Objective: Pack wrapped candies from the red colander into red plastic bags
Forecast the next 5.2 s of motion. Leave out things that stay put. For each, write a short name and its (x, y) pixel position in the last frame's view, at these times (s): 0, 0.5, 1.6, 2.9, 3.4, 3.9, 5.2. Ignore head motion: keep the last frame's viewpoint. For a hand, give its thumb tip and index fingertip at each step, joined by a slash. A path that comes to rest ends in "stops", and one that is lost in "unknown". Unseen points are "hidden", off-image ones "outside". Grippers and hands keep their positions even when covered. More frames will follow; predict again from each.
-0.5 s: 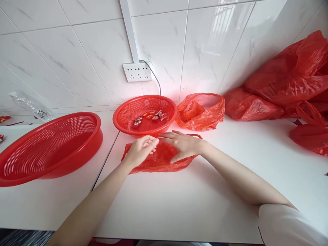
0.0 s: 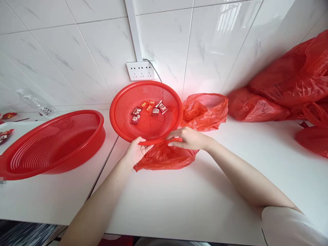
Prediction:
round red colander: (147, 113) (153, 107) (145, 105) (145, 101) (141, 100) stops
orange and dark red candy pair: hidden hidden hidden (160, 135) (164, 141) stops
left hand: (147, 140)/(148, 138) (155, 147)/(162, 141) (151, 145)/(158, 138) (153, 145)/(157, 137) (151, 143)/(155, 134) (150, 142)/(154, 138) (149, 142)/(153, 136)
right hand: (171, 145)/(165, 141) (172, 134)/(168, 133) (171, 149)/(165, 140) (164, 149)/(157, 139) (166, 140)/(162, 141) (169, 144)/(169, 143) (169, 139)/(166, 129)

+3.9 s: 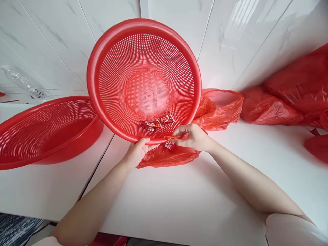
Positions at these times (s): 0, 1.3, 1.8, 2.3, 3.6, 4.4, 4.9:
round red colander: (145, 85) (144, 86) (156, 86) hidden (146, 78) (155, 85) (137, 82)
orange and dark red candy pair: (169, 141) (171, 139) hidden hidden (164, 154) stops
dark red wrapped candy: hidden hidden hidden (163, 129) (163, 129) (174, 135) (173, 144)
left hand: (151, 137)/(156, 134) (151, 137)/(155, 132) (156, 143)/(160, 137) unknown
right hand: (173, 142)/(173, 141) (174, 136)/(171, 125) (168, 143)/(163, 141) (166, 140)/(159, 134) (173, 133)/(167, 130) (172, 133)/(163, 125) (173, 135)/(171, 131)

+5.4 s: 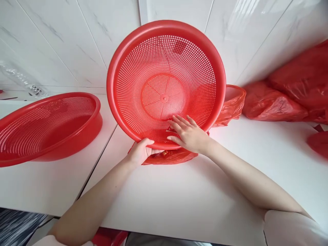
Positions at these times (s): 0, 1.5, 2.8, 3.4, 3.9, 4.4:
round red colander: (166, 87) (164, 82) (136, 75) (164, 84) (155, 80) (152, 80)
dark red wrapped candy: hidden (172, 129) (158, 148) stops
small orange wrapped candy: hidden hidden (162, 113) (166, 123) (170, 132) (169, 135)
left hand: (155, 140)/(161, 133) (153, 139)/(158, 132) (148, 132)/(147, 133) (154, 140)/(157, 139) (151, 137)/(158, 133) (151, 136)/(157, 134)
right hand: (170, 138)/(168, 124) (174, 127)/(172, 124) (175, 135)/(174, 134) (174, 139)/(168, 135) (175, 137)/(166, 128) (174, 139)/(166, 133)

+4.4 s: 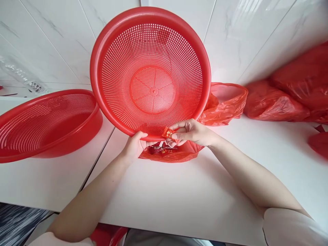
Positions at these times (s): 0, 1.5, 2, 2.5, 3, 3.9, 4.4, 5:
red plastic bag: (170, 152) (170, 152) (170, 152) (170, 152) (170, 152) (160, 152) (165, 151) (194, 150)
round red colander: (151, 77) (153, 78) (138, 73) hidden (132, 84) (122, 101) hidden hidden
small orange wrapped candy: (168, 133) (174, 123) (173, 135) hidden hidden hidden hidden hidden
left hand: (149, 134)/(156, 131) (150, 134)/(155, 132) (144, 130)/(145, 131) (140, 130)/(146, 130) (95, 129)/(79, 125) (131, 142)/(119, 154) (131, 142)/(128, 146) (80, 42)/outside
right hand: (172, 137)/(165, 130) (173, 130)/(171, 126) (182, 142)/(174, 134) (187, 121)/(188, 108) unknown

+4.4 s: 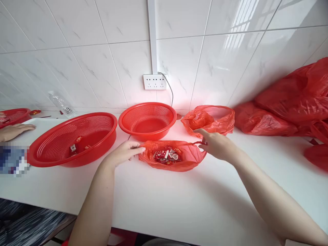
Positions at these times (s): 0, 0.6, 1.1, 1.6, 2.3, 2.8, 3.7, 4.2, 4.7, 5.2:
red plastic bag: (172, 156) (185, 139) (177, 157) (173, 155) (179, 151) (179, 153) (191, 137) (192, 159) (191, 160) (275, 157)
left hand: (146, 149)/(143, 153) (142, 99)/(139, 83) (194, 128)/(188, 138) (178, 114)/(185, 124) (175, 125)/(182, 126) (171, 125)/(175, 129) (151, 112)/(148, 128) (167, 126)/(167, 123) (168, 129)/(167, 129) (168, 127)/(165, 125)
right hand: (201, 145)/(195, 133) (254, 91)/(260, 78) (196, 125)/(186, 113) (198, 129)/(195, 120) (187, 120)/(181, 111) (190, 117)/(189, 119) (245, 94)/(232, 105) (210, 117)/(209, 118) (195, 156)/(184, 149) (268, 132)/(280, 138)

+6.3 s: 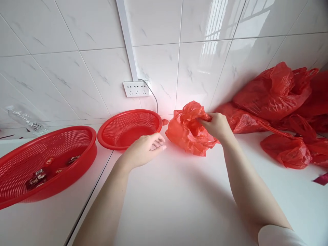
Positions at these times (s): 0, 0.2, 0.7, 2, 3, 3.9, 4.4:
crumpled red plastic bag: (194, 116) (214, 105) (139, 134) (173, 193) (189, 153) (169, 163) (160, 173)
translucent red plastic bag: (190, 137) (189, 141) (185, 153) (182, 127) stops
left hand: (166, 145)/(165, 143) (173, 142)/(166, 124) (138, 121)/(139, 121) (131, 134)/(137, 140) (169, 177)/(175, 164) (149, 170)/(152, 167) (153, 175)/(164, 164)
right hand: (200, 119)/(207, 124) (210, 120)/(211, 124) (186, 153)/(184, 146) (186, 154)/(188, 156) (237, 113)/(242, 116) (195, 163)/(187, 160) (172, 160)/(166, 164)

